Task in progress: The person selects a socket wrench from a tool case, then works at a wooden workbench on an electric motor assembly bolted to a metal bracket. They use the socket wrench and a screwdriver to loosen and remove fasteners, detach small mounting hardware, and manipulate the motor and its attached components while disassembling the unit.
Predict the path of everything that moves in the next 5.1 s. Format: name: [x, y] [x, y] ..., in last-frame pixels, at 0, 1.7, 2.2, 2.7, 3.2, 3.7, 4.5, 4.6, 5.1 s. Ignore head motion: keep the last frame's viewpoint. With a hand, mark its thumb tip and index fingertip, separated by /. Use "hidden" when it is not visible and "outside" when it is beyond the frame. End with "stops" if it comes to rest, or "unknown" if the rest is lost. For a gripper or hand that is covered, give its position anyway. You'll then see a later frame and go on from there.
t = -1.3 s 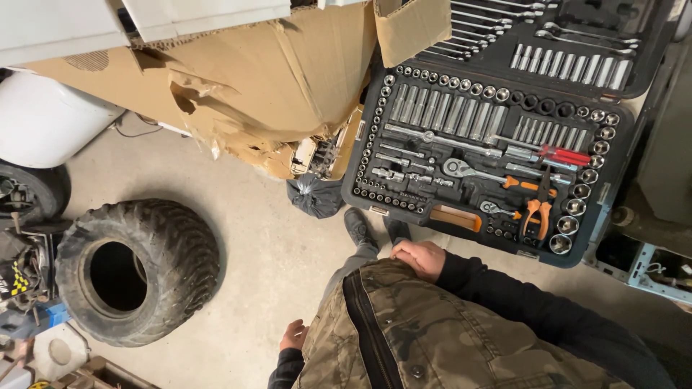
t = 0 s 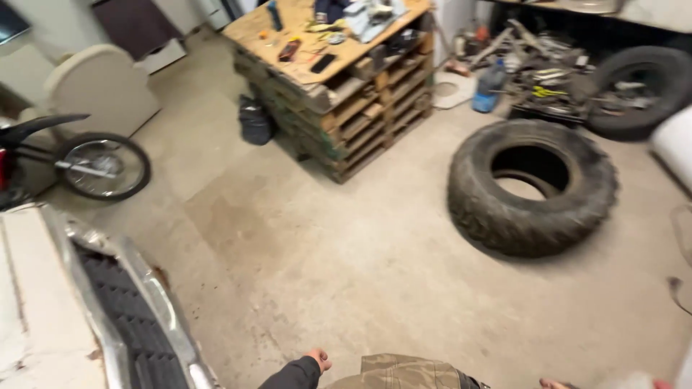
small chrome socket: hidden [402, 54] [380, 20] [370, 29] [368, 28] [369, 30] [371, 29] [372, 29] [380, 33]
right hand: [537, 374]/[536, 363] [402, 55]/[405, 52] [380, 20]/[382, 20] [369, 30]/[372, 28] [368, 29]/[371, 27] [369, 30]/[373, 29] [371, 29]/[374, 29] [371, 30]/[374, 29] [379, 33]/[383, 32]

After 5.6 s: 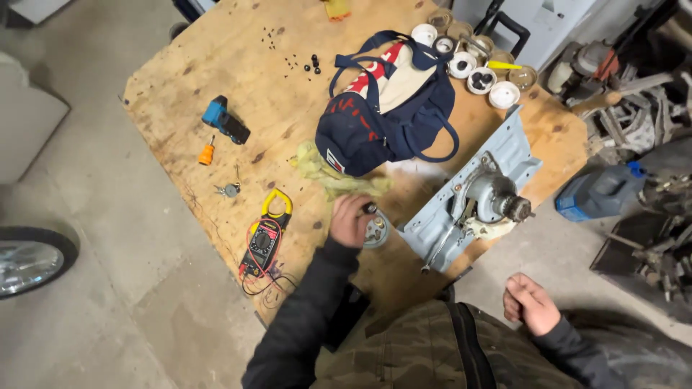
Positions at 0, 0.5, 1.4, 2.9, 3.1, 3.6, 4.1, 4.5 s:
black-handled socket driver: [367, 209] [414, 278] [473, 314] [521, 293] [521, 289] [524, 286] [527, 283] [530, 284]
small chrome socket: hidden hidden [490, 306] [496, 257] [492, 257] [486, 257] [488, 257] [493, 258]
short steel socket: hidden [459, 246] hidden [370, 267] [369, 267] hidden hidden hidden
steel combination wrench: [438, 247] [438, 247] [438, 247] [438, 247] [438, 247] [438, 247] [452, 252] [455, 251]
left hand: [369, 213]/[368, 199] [392, 304]/[377, 287] [466, 339]/[465, 303] [374, 268]/[372, 261] [375, 269]/[371, 263] [404, 276]/[394, 263] [448, 272]/[450, 252] [448, 267]/[452, 252]
right hand: [509, 282]/[505, 289] [435, 272]/[420, 264] [479, 314]/[477, 307] [519, 295]/[506, 275] [525, 292]/[509, 271] [531, 285]/[509, 272] [538, 280]/[511, 278] [529, 279]/[516, 284]

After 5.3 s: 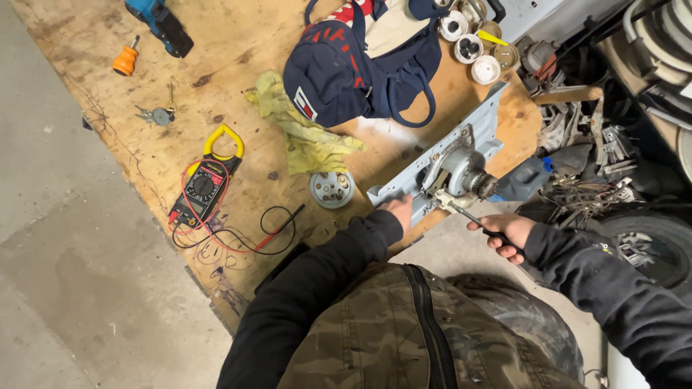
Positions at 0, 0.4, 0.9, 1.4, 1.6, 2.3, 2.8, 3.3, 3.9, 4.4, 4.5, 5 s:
black-handled socket driver: [484, 227] [485, 223] [485, 224] [484, 227] [482, 225] [479, 223] [475, 226] [475, 229] [474, 229] [475, 231] [474, 231] [469, 229]
left hand: [403, 213]/[402, 202] [404, 212]/[403, 204] [411, 220]/[407, 204] [407, 219]/[404, 209] [407, 214]/[405, 208] [412, 216]/[406, 206] [408, 211]/[417, 190] [404, 209]/[412, 192] [407, 204]/[406, 199] [397, 223]/[411, 198] [401, 223]/[411, 198] [397, 228]/[407, 191]
right hand: [486, 220]/[471, 228] [483, 227]/[480, 227] [475, 233]/[491, 229] [481, 239]/[486, 238] [482, 241]/[483, 241] [477, 238]/[480, 235] [475, 240]/[478, 239] [474, 242]/[477, 242] [473, 241]/[477, 240] [473, 243]/[477, 240] [473, 243]/[476, 239] [468, 222]/[469, 239]

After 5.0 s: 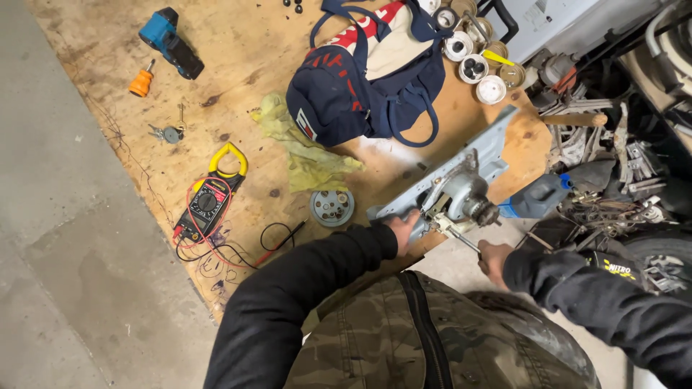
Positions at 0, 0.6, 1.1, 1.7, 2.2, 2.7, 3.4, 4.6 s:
black-handled socket driver: [478, 251] [467, 243] [463, 238] [461, 238] [464, 237] [460, 232] [457, 226] [452, 233]
small chrome socket: [451, 229] [443, 225] [441, 220] [438, 219] [440, 216] [438, 213] [436, 207] [431, 213]
steel combination wrench: [417, 214] hidden hidden [407, 206] [405, 203] [403, 201] [401, 200] [393, 201]
left hand: [404, 245]/[416, 209] [394, 246]/[400, 215] [394, 223]/[396, 205] [399, 212]/[396, 211] [391, 214]/[395, 208] [396, 214]/[399, 200] [397, 209]/[401, 200] [395, 207]/[402, 192]
right hand: [478, 244]/[478, 261] [471, 240]/[470, 258] [468, 239]/[472, 260] [465, 233]/[465, 257] [469, 259]/[467, 250] [461, 227]/[462, 252] [458, 223]/[458, 246] [452, 233]/[449, 245]

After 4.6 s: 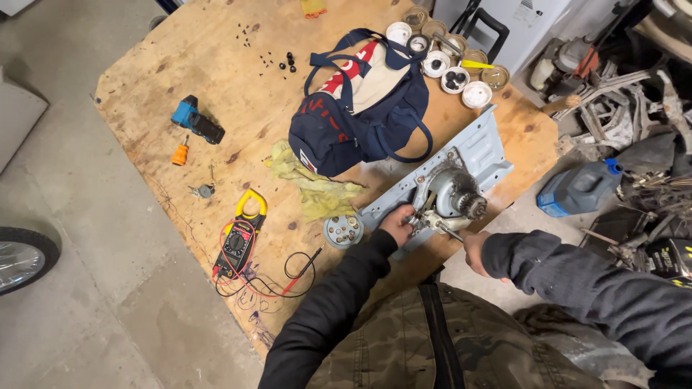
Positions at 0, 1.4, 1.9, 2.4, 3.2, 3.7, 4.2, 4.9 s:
black-handled socket driver: [464, 241] [477, 253] [495, 260] [488, 258] stops
small chrome socket: [440, 224] [444, 226] [478, 226] [455, 229] stops
steel combination wrench: [411, 219] [405, 241] [405, 241] hidden hidden hidden hidden hidden
left hand: [412, 225]/[417, 210] [373, 270]/[378, 255] [387, 259]/[390, 247] [426, 206]/[432, 210] [433, 213]/[435, 208] [434, 213]/[438, 213] [434, 212]/[435, 215] [422, 209]/[430, 211]
right hand: [463, 241]/[463, 253] [489, 260]/[477, 253] [494, 277]/[486, 260] [503, 270]/[494, 253] [498, 269]/[489, 252] stops

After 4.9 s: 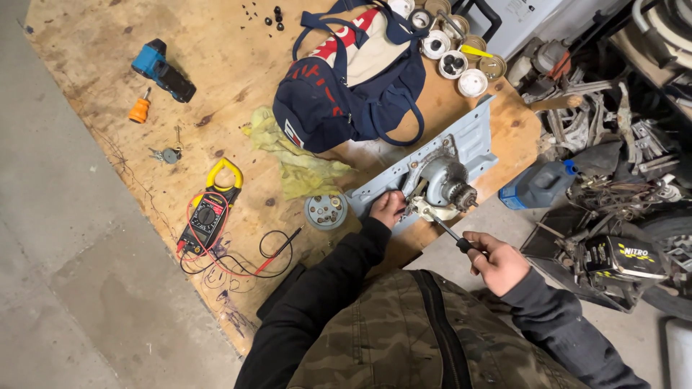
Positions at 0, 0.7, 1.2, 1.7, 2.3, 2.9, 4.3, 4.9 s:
black-handled socket driver: [461, 242] [464, 244] [456, 243] [462, 243] [454, 244] [478, 216] [532, 156] [505, 142]
small chrome socket: [431, 214] [435, 219] [434, 217] [438, 218] [434, 221] [470, 195] [497, 133] hidden
small metal nut: hidden hidden hidden hidden hidden hidden [395, 237] [380, 252]
left hand: [395, 194]/[402, 196] [387, 187]/[406, 191] [391, 189]/[408, 192] [392, 193]/[407, 194] [390, 192]/[411, 193] [389, 193]/[409, 197] [386, 232]/[390, 226] [375, 250]/[378, 242]
right hand: [471, 255]/[466, 237] [474, 260]/[466, 241] [473, 259]/[465, 239] [478, 260]/[470, 240] [478, 263]/[470, 243] [502, 243]/[498, 221] [518, 172]/[529, 156] [512, 205]/[522, 196]

